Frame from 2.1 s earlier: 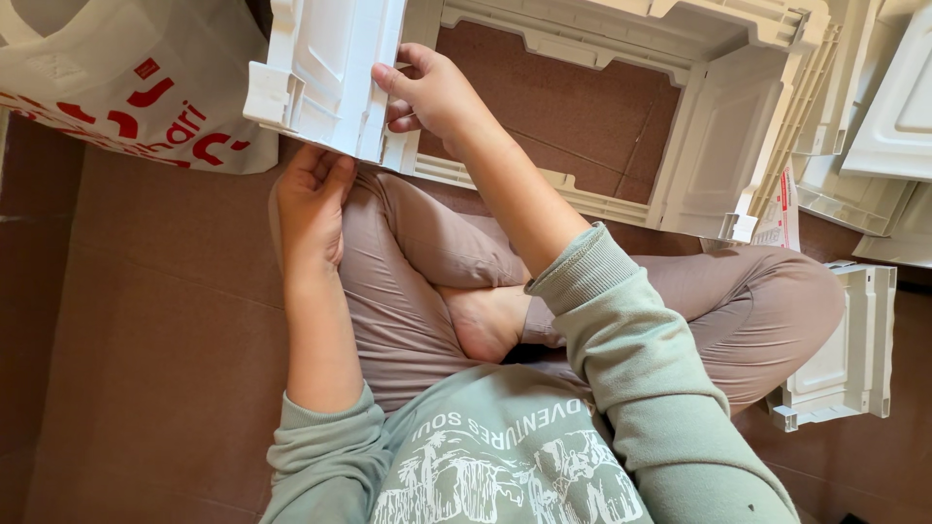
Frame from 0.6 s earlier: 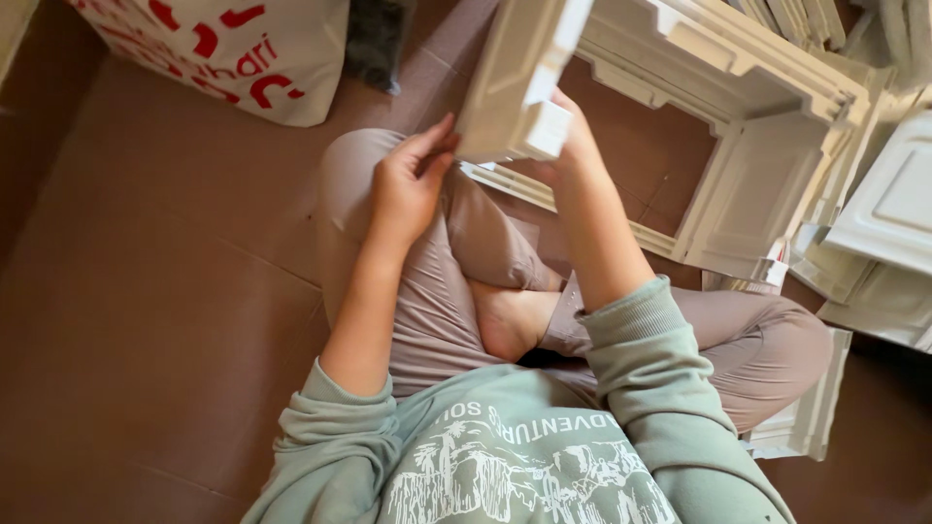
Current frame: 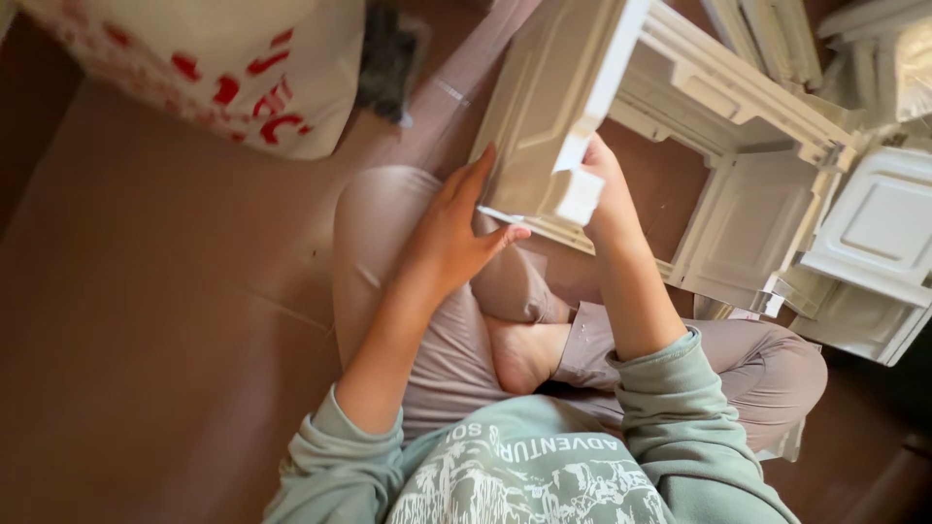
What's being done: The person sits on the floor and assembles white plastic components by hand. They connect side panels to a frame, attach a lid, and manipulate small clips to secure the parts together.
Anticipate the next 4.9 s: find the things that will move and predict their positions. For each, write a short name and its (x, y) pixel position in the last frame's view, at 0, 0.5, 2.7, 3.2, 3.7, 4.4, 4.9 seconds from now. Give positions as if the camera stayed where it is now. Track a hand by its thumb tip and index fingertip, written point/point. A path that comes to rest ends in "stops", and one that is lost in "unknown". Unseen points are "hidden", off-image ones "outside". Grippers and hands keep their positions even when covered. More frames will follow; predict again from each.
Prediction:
white plastic cabinet frame: (670, 175) (655, 152) (615, 166) stops
white plastic side panel with corner sockets: (561, 102) (529, 69) (485, 55) stops
long white plastic panel: (721, 87) (710, 79) hidden (649, 61) (659, 49) (667, 80) (660, 87)
left hand: (514, 230)/(485, 150) (496, 200)/(480, 170) (634, 165)/(654, 129) (618, 128)/(636, 87) (608, 118)/(624, 73) (620, 117)/(638, 73) (646, 54)/(665, 39)
right hand: (560, 145)/(563, 121) (622, 45)/outside unknown

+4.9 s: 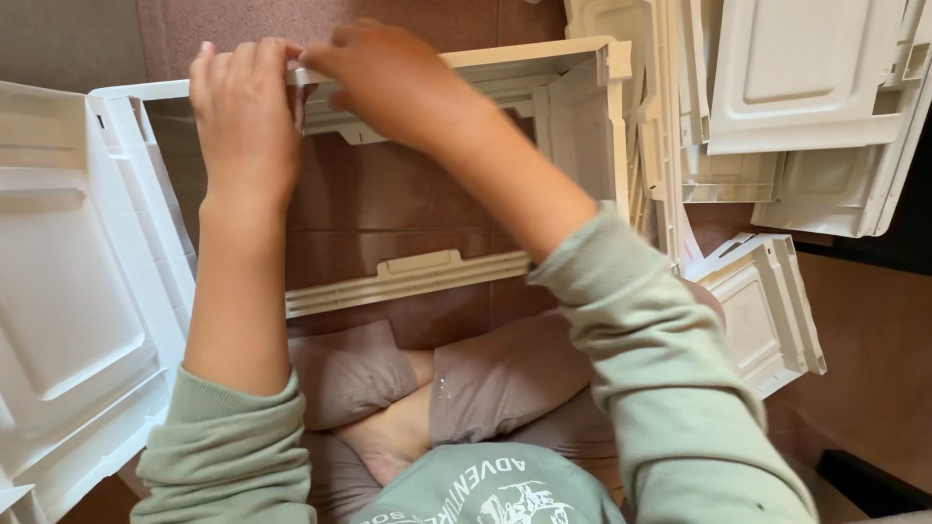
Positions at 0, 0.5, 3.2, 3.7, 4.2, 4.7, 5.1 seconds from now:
white plastic side panel with corner sockets: (58, 291) (58, 291) (58, 291) (58, 291) (58, 291) (58, 291) (51, 261)
long white plastic panel: (371, 80) (336, 81) (326, 109) (299, 110) (221, 128) (269, 124) (254, 97)
left hand: (287, 87)/(287, 58) (281, 75)/(290, 72) (309, 94)/(291, 64) (314, 89)/(303, 72) (293, 88)/(244, 21) outside outside
right hand: (333, 90)/(304, 46) (608, 17)/(608, 3) (490, 119)/(471, 91) (431, 124)/(417, 87) (304, 75)/(290, 59) (325, 70)/(320, 70) (325, 65)/(322, 67)

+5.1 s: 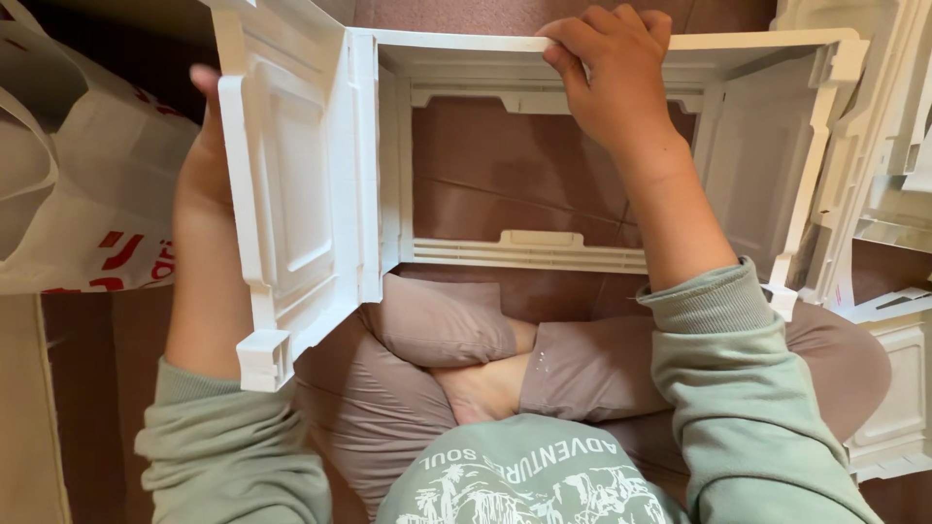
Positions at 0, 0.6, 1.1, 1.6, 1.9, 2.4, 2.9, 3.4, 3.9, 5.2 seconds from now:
white plastic side panel with corner sockets: (291, 175) (330, 194) (422, 193) (515, 169) (524, 175) (519, 182) (506, 175) (491, 189) (447, 213) (388, 208)
long white plastic panel: (597, 55) (547, 66) (463, 96) (517, 103) stops
left hand: (243, 72)/(291, 67) (299, 133)/(326, 118) (354, 64)/(358, 39) (368, 58)/(370, 29) (368, 56)/(369, 26) (351, 54)/(358, 33) (351, 57)/(357, 53) (356, 58)/(362, 56) (359, 80)/(363, 75) (342, 112)/(365, 90)
right hand: (555, 48)/(550, 50) (424, 98)/(390, 34) (402, 80)/(385, 54) (469, 6)/outside (458, 12)/(452, 4) (432, 10)/(428, 9) (454, 40)/(448, 41) (427, 75)/(419, 80) (386, 90)/(373, 97) (385, 84)/(384, 109)

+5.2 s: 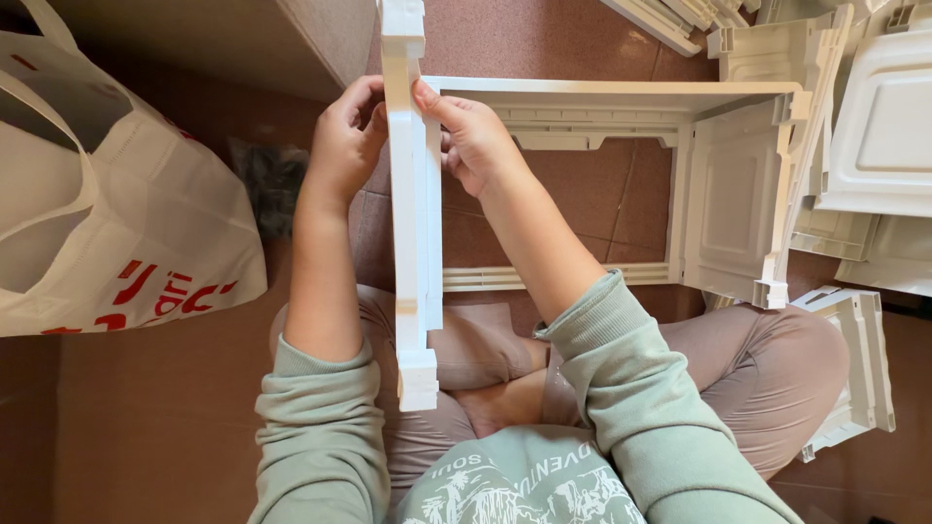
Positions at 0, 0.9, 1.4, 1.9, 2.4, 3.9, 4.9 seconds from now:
white plastic side panel with corner sockets: (412, 204) (484, 195) (486, 185) (466, 204) (450, 214) (470, 212) (472, 227)
left hand: (394, 103)/(401, 90) (410, 103)/(406, 69) (395, 84)/(396, 67) (379, 89)/(378, 81) (384, 98)/(375, 83) (406, 104)/(399, 91) (409, 139)/(403, 95)
right hand: (425, 84)/(413, 110) (448, 85)/(435, 82) (440, 91)/(433, 76) (413, 70)/(409, 39) (375, 78)/(367, 30) (381, 95)/(405, 92) (384, 118)/(405, 99)

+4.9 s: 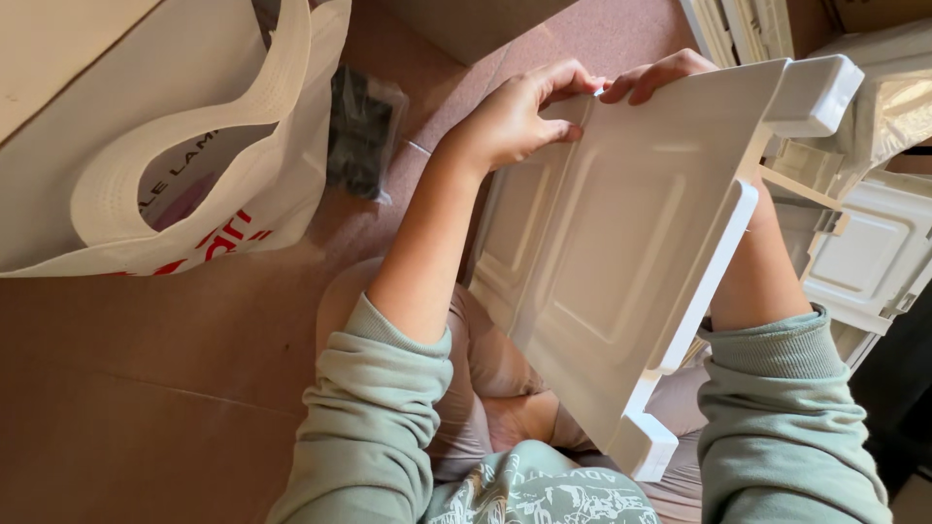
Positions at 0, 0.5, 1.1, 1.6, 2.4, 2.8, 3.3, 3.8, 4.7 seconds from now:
white plastic cabinet frame: (798, 233) (798, 233) (798, 233) (798, 233) (798, 233) (798, 233) (798, 233) (798, 233) (688, 251)
white plastic side panel with corner sockets: (641, 255) (637, 242) (592, 242) (499, 231) (484, 213) (504, 212) (500, 221) (527, 226) (539, 274)
long white plastic panel: (794, 189) (794, 189) (794, 189) (794, 189) (794, 189) (794, 189) (794, 189) (794, 189) (639, 153)
left hand: (575, 138)/(595, 93) (578, 134)/(593, 97) (564, 141)/(583, 102) (535, 131)/(545, 87) (537, 96)/(534, 73) (543, 119)/(549, 77) (524, 127)/(534, 85) (529, 126)/(543, 94) (457, 184)/(452, 174)
right hand: (626, 123)/(643, 111) (615, 132)/(632, 110) (597, 111)/(592, 90) (617, 94)/(625, 91) (576, 112)/(552, 109) (582, 112)/(557, 111) (583, 121)/(561, 121) (579, 130)/(567, 130) (503, 178)/(494, 166)

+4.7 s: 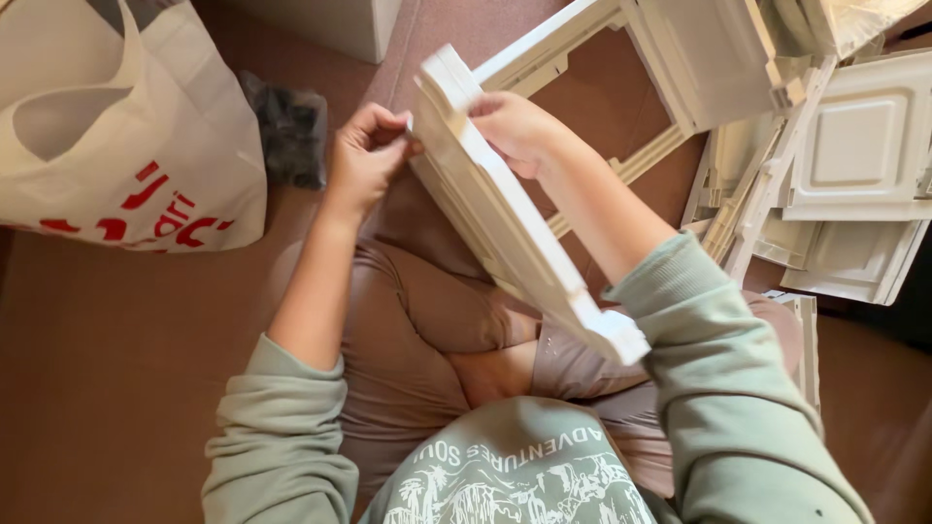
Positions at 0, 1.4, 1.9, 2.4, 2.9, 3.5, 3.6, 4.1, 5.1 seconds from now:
white plastic cabinet frame: (597, 124) (582, 167) (570, 160) (583, 153) (591, 167) (561, 291) (551, 291) (585, 289) (604, 274)
white plastic side panel with corner sockets: (510, 211) (571, 252) (564, 245) (575, 242) (581, 249) (630, 268) (628, 271) (633, 258) (591, 209)
long white plastic panel: (539, 51) (518, 154) (518, 146) (524, 140) (526, 159) (518, 207) hidden hidden hidden
left hand: (413, 137)/(405, 128) (490, 227)/(505, 211) (493, 218)/(507, 215) (496, 223)/(509, 215) (505, 218)/(513, 208) (524, 230)/(529, 209) (520, 232)/(525, 213) (525, 229)/(532, 206) (502, 226)/(528, 189)
right hand: (454, 125)/(449, 119) (574, 237)/(581, 222) (530, 236)/(562, 222) (531, 232)/(570, 224) (538, 234)/(564, 214) (702, 363)/(753, 330) (750, 378)/(803, 354) (670, 314)/(673, 305) (654, 251)/(672, 236)

